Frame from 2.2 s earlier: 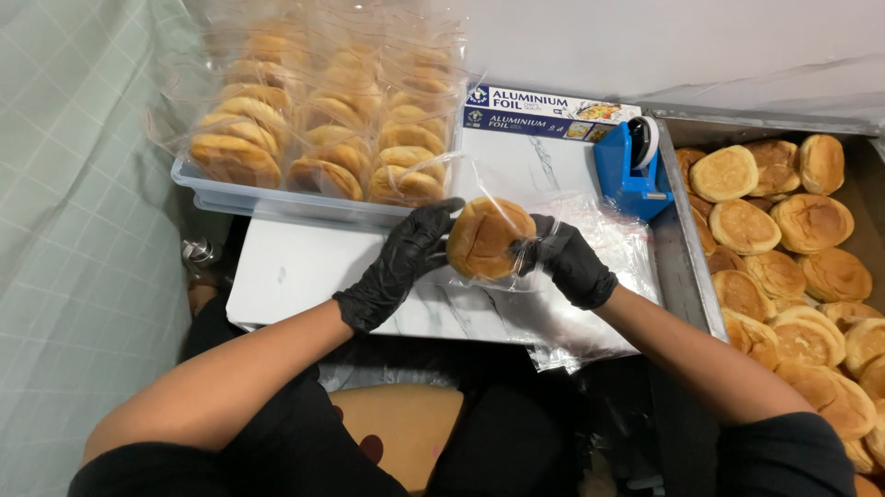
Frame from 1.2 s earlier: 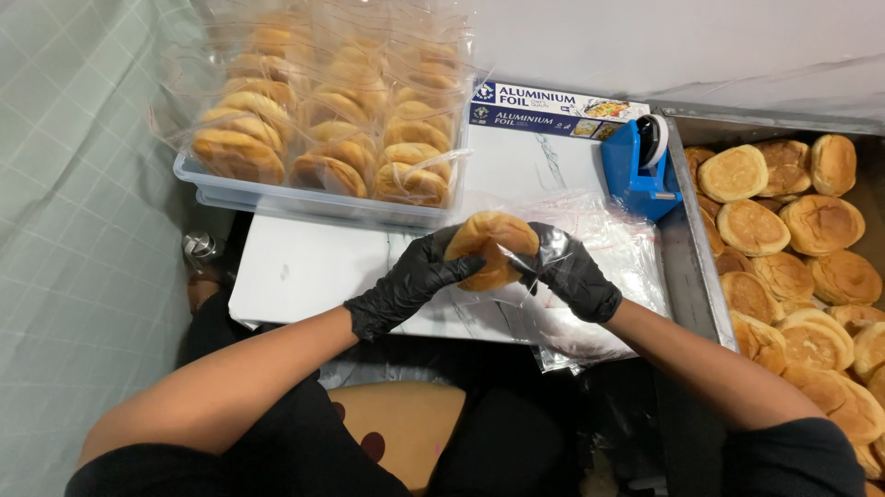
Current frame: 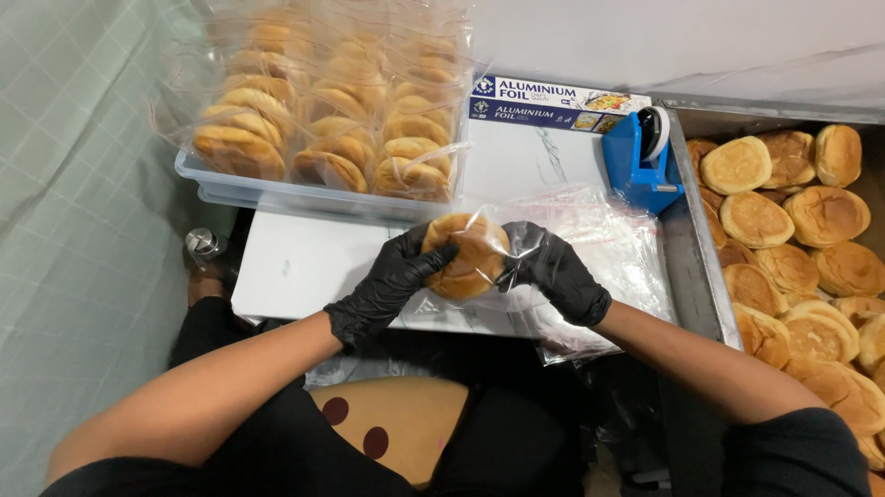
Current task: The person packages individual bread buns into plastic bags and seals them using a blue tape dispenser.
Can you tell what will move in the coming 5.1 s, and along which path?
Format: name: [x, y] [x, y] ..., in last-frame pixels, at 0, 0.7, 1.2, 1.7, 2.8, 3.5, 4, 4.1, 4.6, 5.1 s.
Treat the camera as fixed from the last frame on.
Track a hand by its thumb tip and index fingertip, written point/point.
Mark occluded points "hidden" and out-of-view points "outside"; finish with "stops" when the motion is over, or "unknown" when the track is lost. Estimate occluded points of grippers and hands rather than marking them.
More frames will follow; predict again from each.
bread bun in clear plastic bag: [466, 255] [471, 255] [467, 254] [464, 263] [478, 236] [480, 236] [499, 217] [502, 218] [470, 253] [468, 252]
left hand: [466, 247]/[462, 221] [465, 230]/[470, 218] [463, 222]/[472, 219] [470, 216]/[480, 218] [487, 268]/[484, 246] [507, 302]/[494, 256] [447, 325]/[472, 286] [439, 267]/[454, 240] [473, 260]/[473, 235] [468, 255]/[469, 235]
right hand: [510, 256]/[508, 234] [523, 242]/[520, 225] [513, 255]/[508, 243] [498, 262]/[494, 247] [527, 233]/[510, 231] [535, 234]/[516, 245] [551, 208]/[543, 232] [547, 210]/[536, 219] [512, 258]/[515, 225] [509, 257]/[504, 238]

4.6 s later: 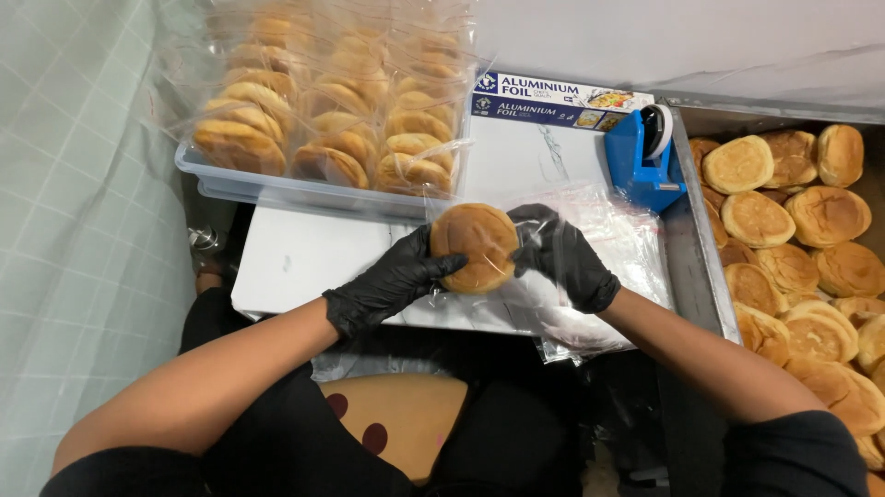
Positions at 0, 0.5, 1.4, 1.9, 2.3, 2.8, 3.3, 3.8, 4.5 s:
bread bun in clear plastic bag: [474, 248] [473, 247] [474, 245] [459, 246] [452, 248] [455, 252] [407, 184] [368, 175] [456, 233]
left hand: [478, 255]/[478, 230] [473, 250]/[474, 230] [481, 257]/[476, 225] [468, 257]/[460, 226] [465, 258]/[455, 234] [467, 261]/[459, 244] [414, 201]/[407, 169] [376, 190]/[360, 157] [419, 205]/[422, 197]
right hand: [516, 254]/[518, 221] [513, 253]/[508, 234] [527, 237]/[524, 192] [600, 195]/[530, 210] [532, 226]/[527, 220] [569, 199]/[548, 186] [488, 239]/[480, 207] [430, 182]/[436, 160] [512, 207]/[503, 202]

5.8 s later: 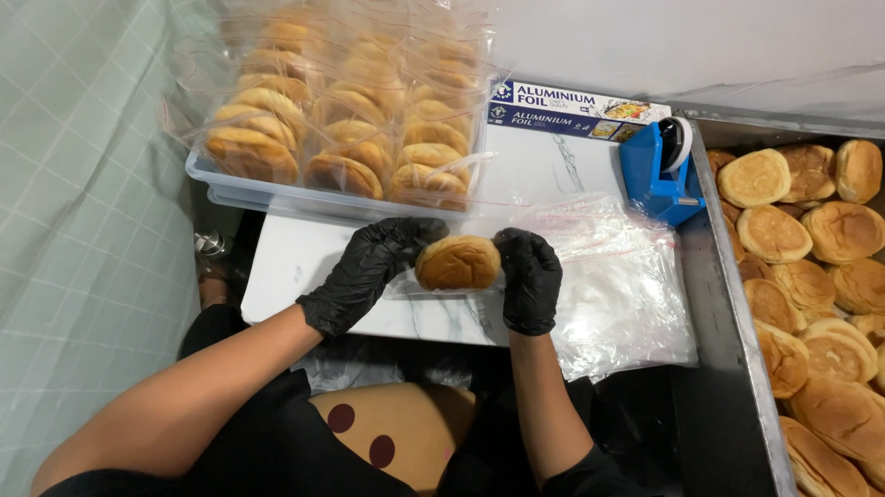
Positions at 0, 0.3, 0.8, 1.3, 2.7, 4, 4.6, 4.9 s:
bread bun in clear plastic bag: [458, 262] [439, 262] [416, 237] [423, 230] [459, 266] [603, 273] [581, 270] [581, 279]
left hand: [420, 220]/[429, 220] [407, 211]/[416, 216] [366, 183]/[384, 190] [368, 187]/[389, 176] [425, 207]/[436, 211] [568, 247]/[567, 238] [543, 224]/[552, 224] [526, 225]/[530, 231]
right hand: [519, 236]/[515, 232] [511, 236]/[504, 228] [476, 250]/[479, 242] [457, 262]/[466, 250] [525, 234]/[484, 216] [649, 208]/[611, 215] [634, 216]/[600, 222] [634, 223]/[599, 227]

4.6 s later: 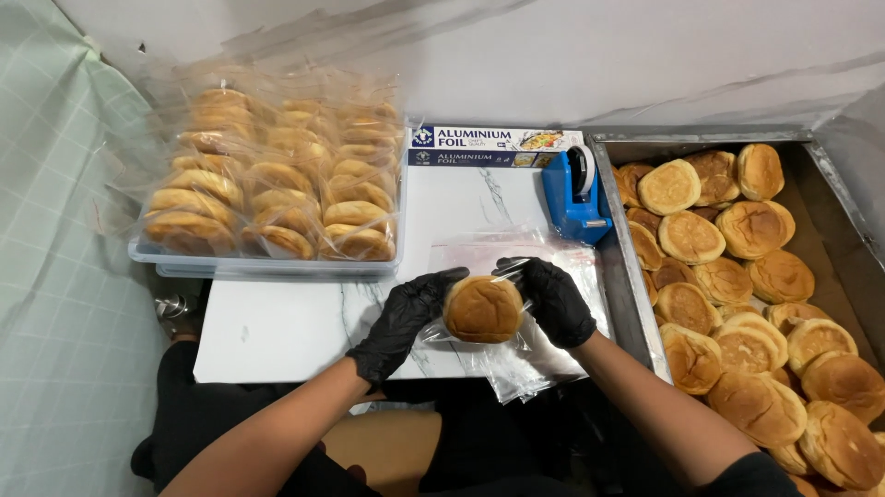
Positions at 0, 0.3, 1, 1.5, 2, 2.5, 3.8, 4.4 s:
bread bun in clear plastic bag: [484, 308] [489, 314] [488, 311] [493, 310] [491, 319] [471, 330] [456, 330] [458, 332]
left hand: [446, 272]/[457, 268] [438, 269]/[447, 272] [439, 299]/[431, 301] [458, 319]/[463, 314] [443, 307]/[452, 279] [447, 293]/[457, 281] [428, 292]/[445, 283] [429, 295]/[444, 285]
right hand: [523, 257]/[498, 263] [523, 263]/[498, 267] [516, 268]/[493, 269] [518, 265]/[496, 265] [520, 270]/[498, 268] [516, 284]/[494, 280] [499, 287]/[497, 275] [494, 294]/[499, 286]

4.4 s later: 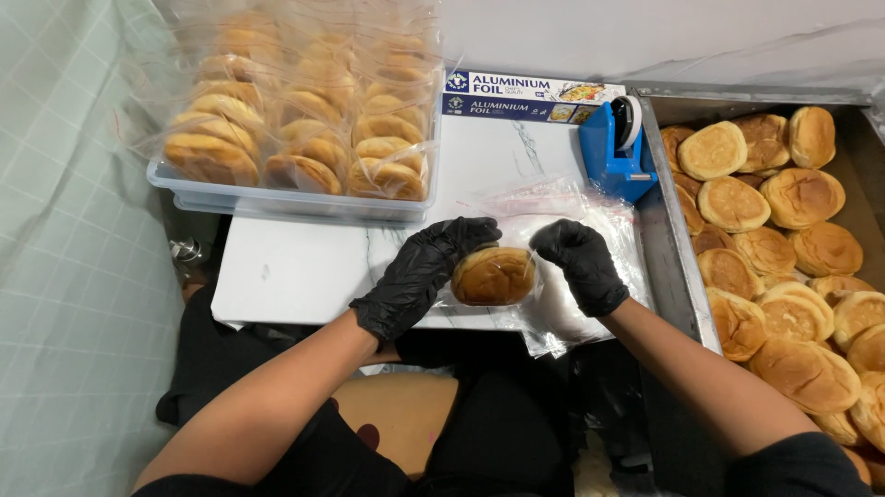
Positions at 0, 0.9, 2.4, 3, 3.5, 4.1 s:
bread bun in clear plastic bag: [494, 276] [489, 274] [510, 248] [419, 292] [189, 146] [206, 154]
left hand: [468, 228]/[484, 219] [462, 223]/[480, 219] [459, 267]/[450, 260] [404, 300]/[409, 262] [184, 141]/[176, 123] [190, 163]/[169, 138]
right hand: [531, 241]/[537, 233] [529, 242]/[528, 227] [517, 239]/[526, 233] [491, 304]/[481, 271] [510, 276]/[491, 265] [505, 272]/[487, 264]

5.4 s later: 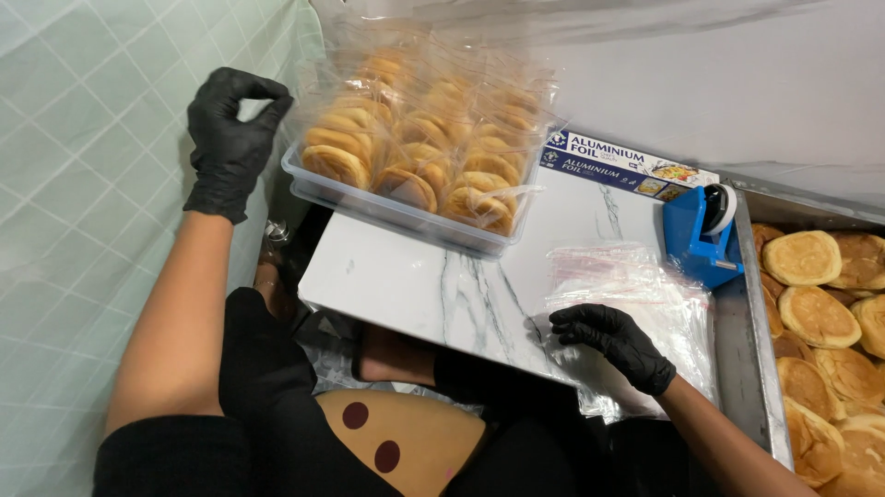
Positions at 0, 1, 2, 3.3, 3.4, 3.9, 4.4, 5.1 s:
empty clear plastic bag: [629, 327] [629, 327] [629, 327] [620, 323] [620, 326] [627, 305] [618, 334] [570, 355]
left hand: [287, 93]/[277, 91] [333, 132]/[318, 71] [464, 231]/[482, 222] [545, 374]/[579, 337] [541, 371]/[577, 337] [561, 271]/[572, 242] [590, 307]/[595, 254] [560, 298]/[561, 285]
right hand: [574, 329]/[554, 316] [570, 320]/[553, 309] [596, 304]/[599, 295] [646, 289]/[662, 284] [657, 284]/[669, 281] [691, 262]/[690, 255] [619, 290]/[616, 287] [615, 288]/[612, 287]

